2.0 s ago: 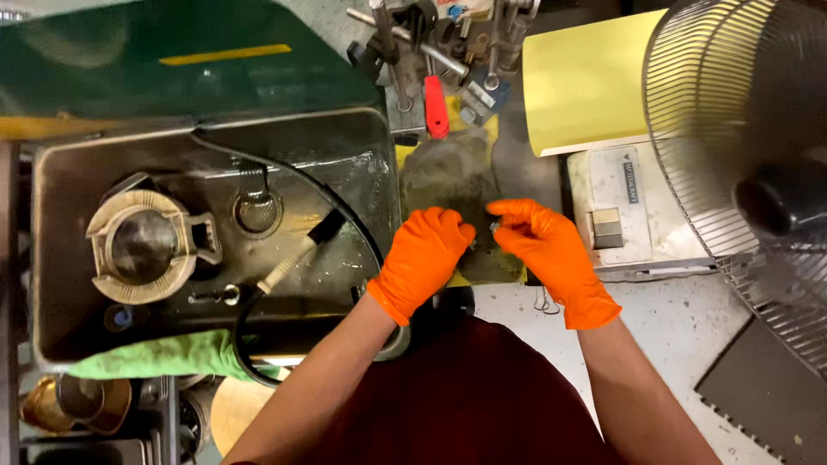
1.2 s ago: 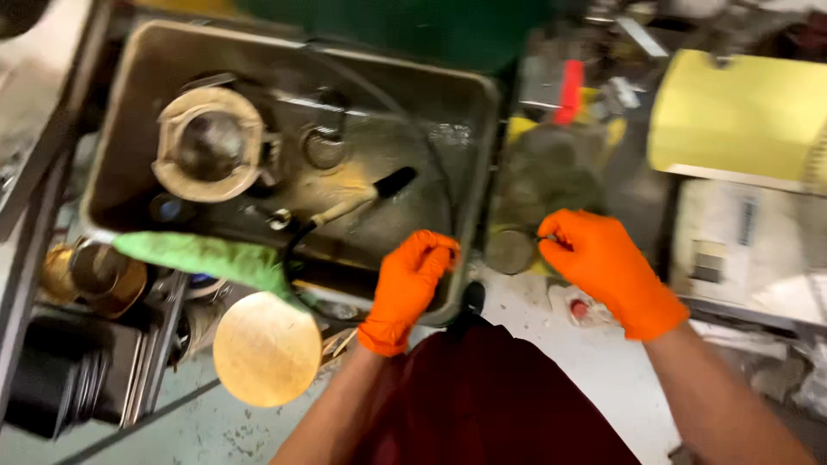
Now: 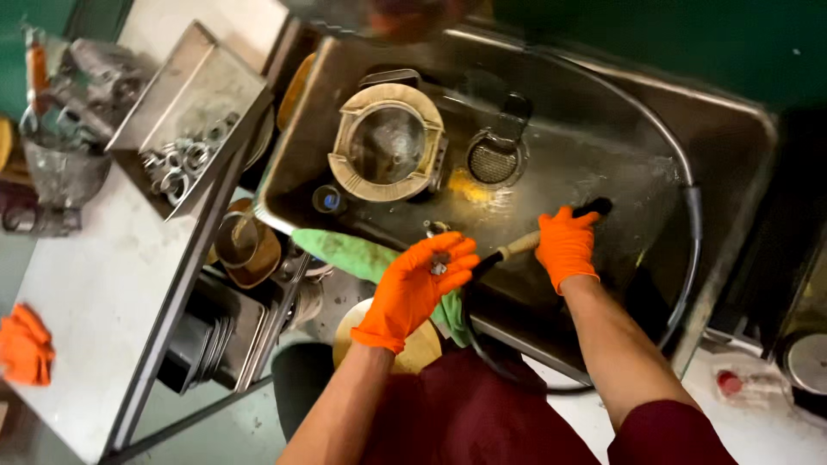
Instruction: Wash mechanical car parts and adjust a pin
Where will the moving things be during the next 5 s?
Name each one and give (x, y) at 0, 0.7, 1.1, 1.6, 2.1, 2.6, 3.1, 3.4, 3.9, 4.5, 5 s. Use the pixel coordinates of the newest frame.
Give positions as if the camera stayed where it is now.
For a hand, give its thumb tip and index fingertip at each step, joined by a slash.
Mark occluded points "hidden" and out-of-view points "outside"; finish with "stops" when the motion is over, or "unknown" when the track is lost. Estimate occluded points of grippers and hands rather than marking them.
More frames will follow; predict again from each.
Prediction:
beige-handled cleaning brush on a hose: (527, 242) (588, 260) (528, 237) (530, 226) (538, 224) (581, 265) (558, 267) (558, 270) (548, 274) (539, 274) (514, 236)
bunch of small silver metal parts: (439, 264) hidden hidden hidden hidden (534, 188) hidden hidden hidden (519, 184) hidden
left hand: (432, 246)/(456, 235) (556, 161)/(575, 178) (529, 174)/(524, 180) (532, 175)/(541, 180) (533, 175)/(525, 181) (540, 176)/(569, 167) (537, 158)/(550, 162) (544, 164)/(515, 179) (549, 178)/(564, 174) (536, 169)/(545, 169) (537, 174)/(553, 175)
right hand: (541, 247)/(546, 221) (549, 208)/(554, 207) (501, 193)/(500, 200) (507, 192)/(501, 210) (506, 194)/(500, 208) (570, 197)/(565, 202) (555, 204)/(556, 206) (556, 208)/(560, 208) (545, 207)/(554, 204) (532, 207)/(546, 201) (504, 195)/(506, 203)

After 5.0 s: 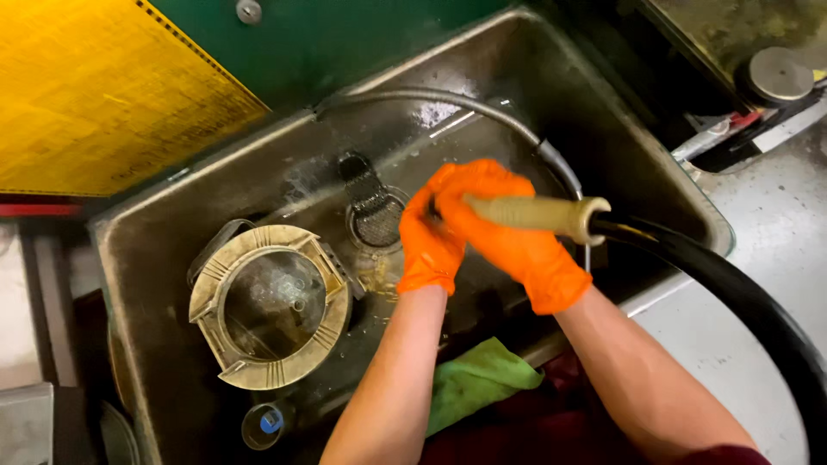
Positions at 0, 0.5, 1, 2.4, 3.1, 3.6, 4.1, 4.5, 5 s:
beige-handled cleaning brush on a hose: (519, 212) (552, 197) (555, 187) (551, 192) (535, 288) (487, 300) stops
left hand: (431, 186)/(443, 175) (438, 182)/(456, 171) (464, 193)/(461, 164) (432, 186)/(451, 174) (395, 173)/(418, 180) (429, 154)/(447, 122) (398, 177)/(407, 159) (404, 219)/(415, 202) (392, 217)/(401, 195)
right hand: (442, 208)/(454, 211) (456, 201)/(466, 200) (462, 175)/(472, 170) (459, 191)/(467, 184) (545, 264)/(544, 259) (476, 165)/(440, 166) (449, 187)/(433, 183) (432, 190)/(431, 218) (416, 211)/(407, 223)

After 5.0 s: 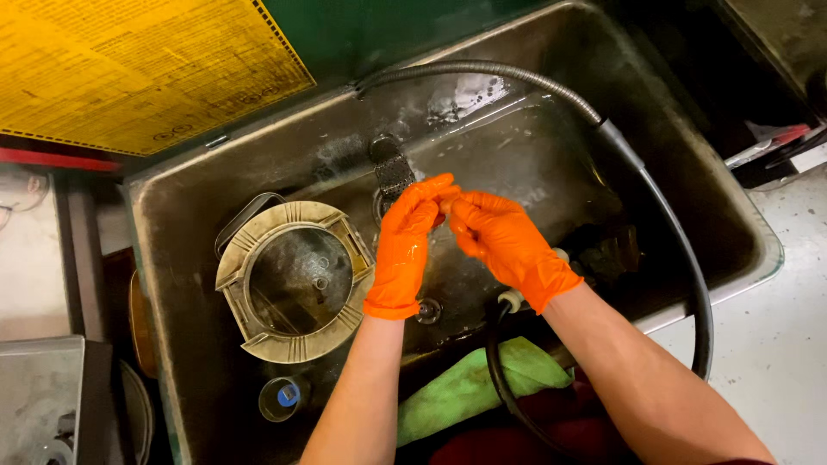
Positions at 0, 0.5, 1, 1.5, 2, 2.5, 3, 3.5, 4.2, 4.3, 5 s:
beige-handled cleaning brush on a hose: (514, 298) (514, 298) (514, 298) (514, 298) (514, 298) (514, 298) (604, 225) (612, 243) (554, 304) (558, 297) (531, 275)
bunch of small silver metal parts: hidden (473, 210) (472, 200) (471, 211) (470, 223) (439, 220) (424, 215) (422, 214) (440, 210) (443, 209) (463, 203)
left hand: (435, 201)/(446, 179) (437, 205)/(449, 179) (457, 203)/(472, 183) (427, 187)/(442, 175) (424, 181)/(451, 188) (418, 192)/(453, 178) (393, 190)/(432, 175) (399, 192)/(431, 175) (410, 181)/(420, 193) (407, 186)/(428, 174) (434, 176)/(462, 143)
right hand: (457, 197)/(446, 209) (466, 204)/(446, 186) (466, 206)/(460, 205) (472, 208)/(458, 201) (475, 166)/(452, 190) (521, 249)/(515, 222) (531, 220)/(508, 205) (519, 233)/(495, 210) (544, 293)/(538, 291) (553, 280)/(535, 283) (494, 174)/(453, 177)

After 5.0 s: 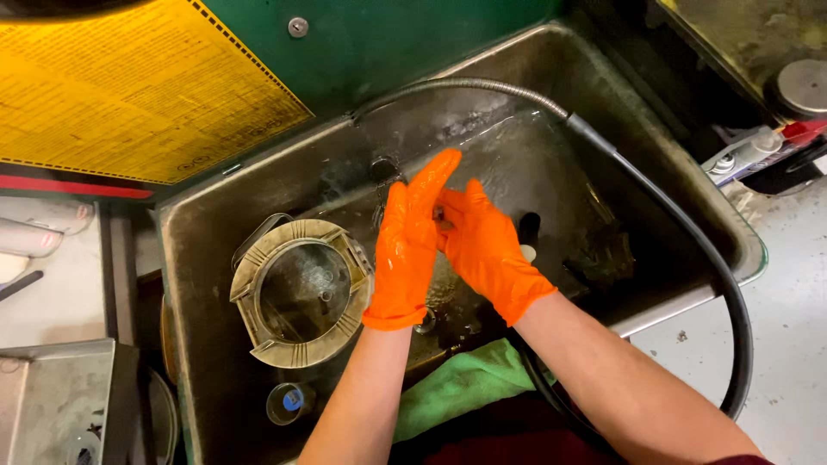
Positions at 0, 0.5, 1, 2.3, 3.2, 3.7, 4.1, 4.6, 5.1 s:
bunch of small silver metal parts: (441, 216) (435, 240) (429, 265) (311, 331) (83, 454) outside hidden hidden hidden
left hand: (402, 191)/(428, 161) (333, 216)/(376, 189) (338, 275)/(361, 256) (250, 364)/(253, 341) outside/(148, 426) outside outside outside outside
right hand: (473, 188)/(439, 193) (450, 220)/(437, 219) (417, 255)/(408, 250) (303, 322)/(297, 312) (76, 400)/(70, 395) outside outside outside outside

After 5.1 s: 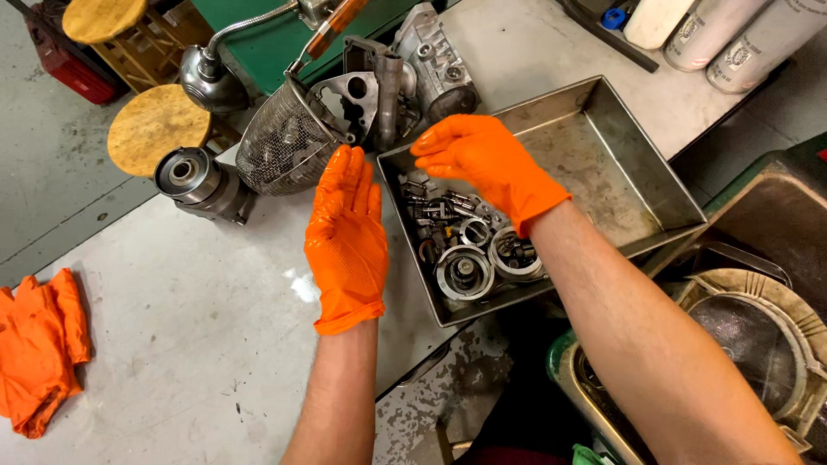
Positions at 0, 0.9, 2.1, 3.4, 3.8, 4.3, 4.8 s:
left hand: (335, 192)/(341, 154) outside (676, 347)/(688, 343) outside outside outside outside
right hand: (438, 158)/(418, 138) outside outside outside outside outside outside

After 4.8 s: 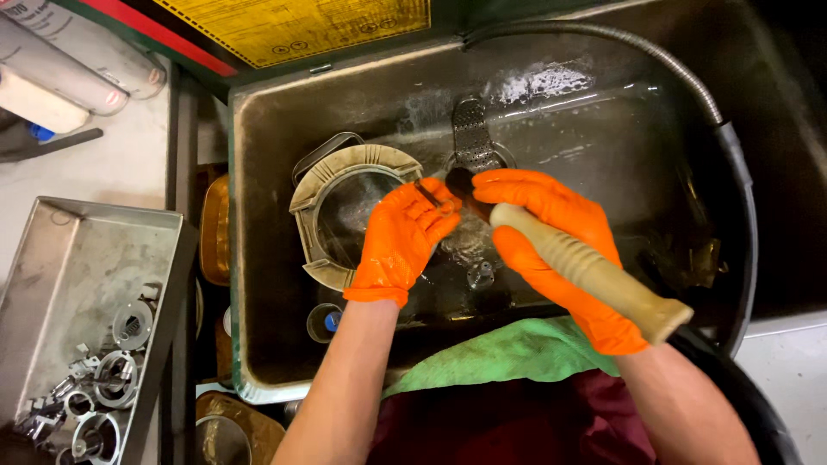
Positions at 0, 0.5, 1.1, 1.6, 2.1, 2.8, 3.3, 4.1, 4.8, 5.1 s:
beige-handled cleaning brush on a hose: (571, 257) (511, 270) (475, 256) (517, 256) (505, 253) (482, 238) (474, 243) (470, 252) (569, 272) (560, 263)
short dark metal pin: (428, 195) hidden hidden hidden hidden (358, 196) (341, 193) (315, 189) (363, 196) (370, 206)
small thin metal ring: (372, 221) (372, 221) (372, 221) hidden hidden hidden hidden hidden (366, 213) (408, 198)
left hand: (418, 191)/(435, 185) (402, 182)/(420, 180) (368, 200)/(368, 215) (383, 227)/(374, 229) (390, 226)/(378, 231) (393, 195)/(405, 192) (341, 196)/(354, 199) (337, 194)/(352, 179) (346, 170)/(396, 174) (403, 207)/(425, 161)
right hand: (494, 219)/(479, 195) (443, 250)/(421, 222) (401, 255)/(404, 233) (445, 234)/(435, 223) (442, 236)/(433, 212) (420, 207)/(409, 185) (413, 241)/(403, 212) (436, 232)/(426, 219) (582, 247)/(556, 235) (469, 192)/(439, 181)

